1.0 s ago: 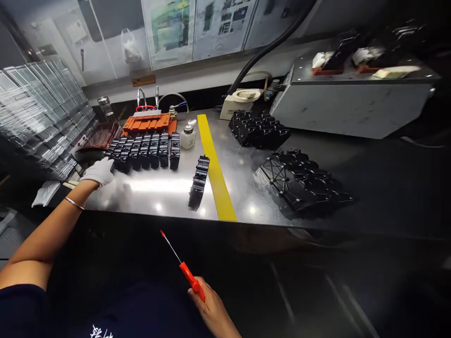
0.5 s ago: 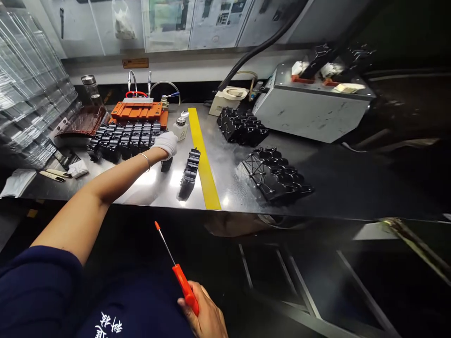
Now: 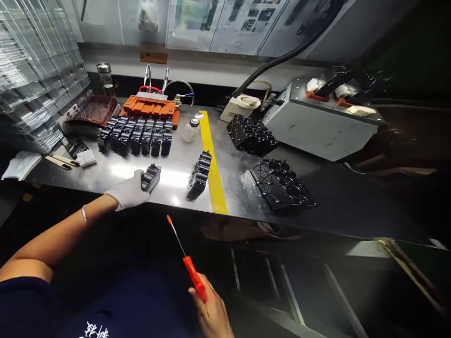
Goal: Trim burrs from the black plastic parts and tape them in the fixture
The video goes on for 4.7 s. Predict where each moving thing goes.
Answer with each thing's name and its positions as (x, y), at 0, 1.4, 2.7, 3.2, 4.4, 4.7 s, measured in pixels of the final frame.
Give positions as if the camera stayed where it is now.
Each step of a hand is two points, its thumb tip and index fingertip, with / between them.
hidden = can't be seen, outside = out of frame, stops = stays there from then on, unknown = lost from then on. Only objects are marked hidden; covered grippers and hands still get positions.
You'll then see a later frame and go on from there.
red air blow gun: (192, 270) (153, 246) (156, 262) (173, 263) (157, 264) (133, 265)
black plastic part: (150, 178) (99, 226) (87, 234) (178, 172) (187, 168) (187, 168)
black plastic part: (167, 138) (167, 138) (167, 138) (167, 138) (90, 239) (80, 235)
left hand: (146, 195)/(142, 178) (102, 225)/(103, 218) (101, 222)/(104, 230) (188, 172)/(183, 157) (99, 231)/(102, 227) (93, 221)/(95, 224)
right hand: (191, 285)/(186, 278) (156, 248)/(156, 255) (162, 262)/(163, 273) (170, 274)/(170, 268) (161, 269)/(163, 279) (136, 265)/(147, 270)

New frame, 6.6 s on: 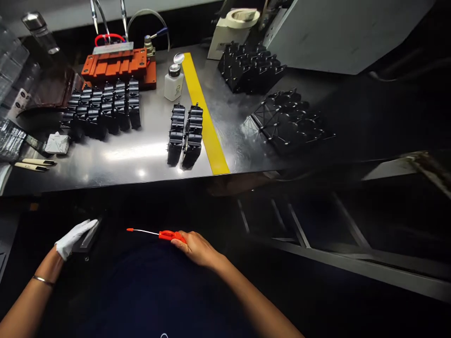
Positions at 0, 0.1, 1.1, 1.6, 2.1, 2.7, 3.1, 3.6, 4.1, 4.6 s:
red air blow gun: (168, 236) (174, 231) (182, 234) (160, 244) (151, 228) (157, 231) (148, 242) (157, 224) (169, 221) (177, 231)
black plastic part: (89, 237) (89, 242) (162, 139) stops
black plastic part: (134, 103) (134, 103) (131, 156) (98, 235) (105, 224) (106, 222) (113, 224) (114, 230) (124, 154) (152, 136)
left hand: (99, 222)/(102, 224) (98, 228)/(102, 224) (143, 138)/(138, 123) (99, 219)/(104, 226) (102, 221)/(104, 215) (103, 209)/(101, 206) (115, 207)/(109, 205) (118, 220)/(114, 216) (127, 154)/(123, 144) (135, 115)/(130, 110)
right hand: (172, 239)/(179, 247) (178, 235)/(183, 243) (183, 246)/(178, 234) (162, 243)/(172, 249) (150, 235)/(160, 239) (155, 235)/(164, 241) (148, 246)/(160, 248) (156, 228)/(165, 231) (169, 227)/(172, 230) (177, 243)/(175, 234)

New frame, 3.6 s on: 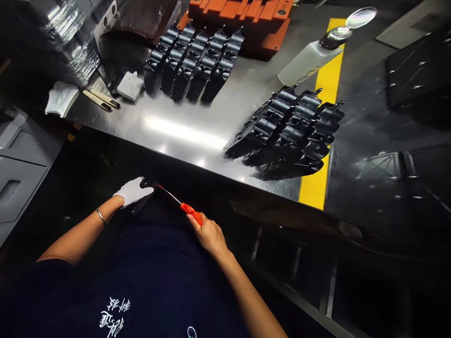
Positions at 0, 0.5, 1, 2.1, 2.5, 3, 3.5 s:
red air blow gun: (189, 210) (208, 216) (218, 232) (177, 227) (186, 217) (174, 223) (186, 211)
black plastic part: (143, 194) (205, 123) (251, 111) stops
black plastic part: (223, 66) (223, 66) (225, 58) (120, 194) (136, 191) (140, 186) (145, 185)
left hand: (154, 188)/(147, 182) (222, 126)/(213, 110) (250, 73)/(241, 64) (121, 178)/(126, 191) (133, 193)/(136, 184) (146, 175)/(144, 174) (150, 181)/(145, 172)
right hand: (189, 214)/(193, 220) (209, 223)/(205, 225) (217, 244)/(210, 232) (177, 231)/(186, 233) (185, 222)/(186, 226) (174, 228)/(183, 235) (184, 217)/(190, 221)

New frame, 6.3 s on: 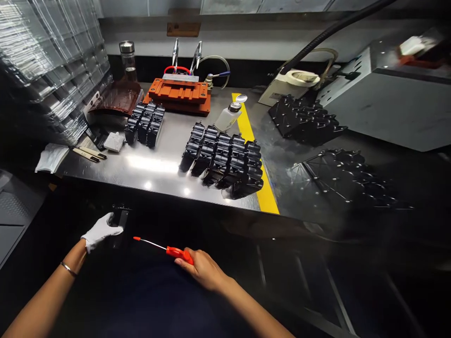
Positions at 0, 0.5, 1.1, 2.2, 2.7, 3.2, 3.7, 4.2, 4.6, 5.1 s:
red air blow gun: (175, 253) (178, 258) (184, 245) (184, 253) (195, 255) (210, 245) (167, 266) (180, 246) (170, 256) (176, 244)
black plastic part: (118, 226) (130, 223) (137, 228) (154, 173) (180, 144) stops
black plastic part: (155, 126) (155, 126) (155, 126) (155, 126) (160, 122) (136, 177) (111, 234) (124, 229) (127, 227) (132, 228)
left hand: (124, 227)/(124, 220) (138, 211)/(132, 209) (145, 220)/(139, 212) (164, 173)/(156, 165) (174, 126)/(167, 123) unknown
right hand: (175, 258)/(186, 267) (177, 263)/(187, 272) (182, 252)/(188, 258) (186, 259)/(190, 264) (194, 262)/(196, 266) (206, 255)/(204, 257) (170, 260)/(181, 267) (179, 250)/(184, 259) (170, 262)/(180, 268) (175, 251)/(182, 256)

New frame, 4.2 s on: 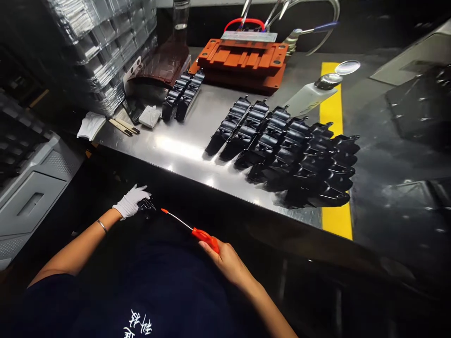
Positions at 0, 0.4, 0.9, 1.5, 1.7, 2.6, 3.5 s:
red air blow gun: (201, 236) (188, 242) (197, 232) (201, 248) (219, 243) (216, 251) (201, 239)
black plastic part: (146, 205) (148, 204) (153, 206) (131, 207) (136, 217) (215, 117) (215, 117)
black plastic part: (190, 96) (190, 96) (190, 96) (190, 96) (190, 96) (184, 124) hidden
left hand: (145, 204)/(148, 198) (154, 192)/(148, 191) (161, 198)/(157, 192) (148, 196)/(149, 205) (150, 208)/(155, 197) (200, 125)/(192, 113) unknown
right hand: (199, 239)/(203, 249) (188, 247)/(197, 256) (194, 238)/(200, 245) (202, 252)/(211, 265) (217, 248)/(222, 258) (213, 256)/(215, 261) (201, 245)/(212, 256)

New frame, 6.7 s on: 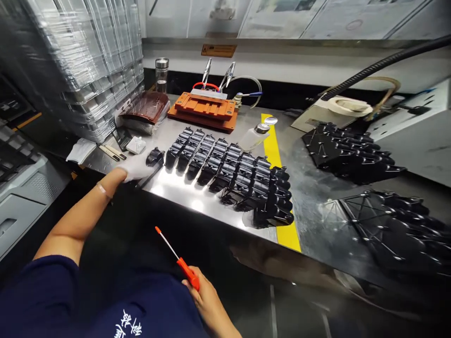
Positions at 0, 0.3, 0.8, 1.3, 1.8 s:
red air blow gun: (186, 269) (182, 278) (173, 259) (179, 260) (179, 263)
black plastic part: (137, 191) (120, 234) (125, 232) (132, 218) (135, 224)
right hand: (184, 277)/(183, 275) (184, 276)/(188, 289) (172, 259)/(180, 270) (178, 262)/(181, 273) (178, 265)/(183, 276)

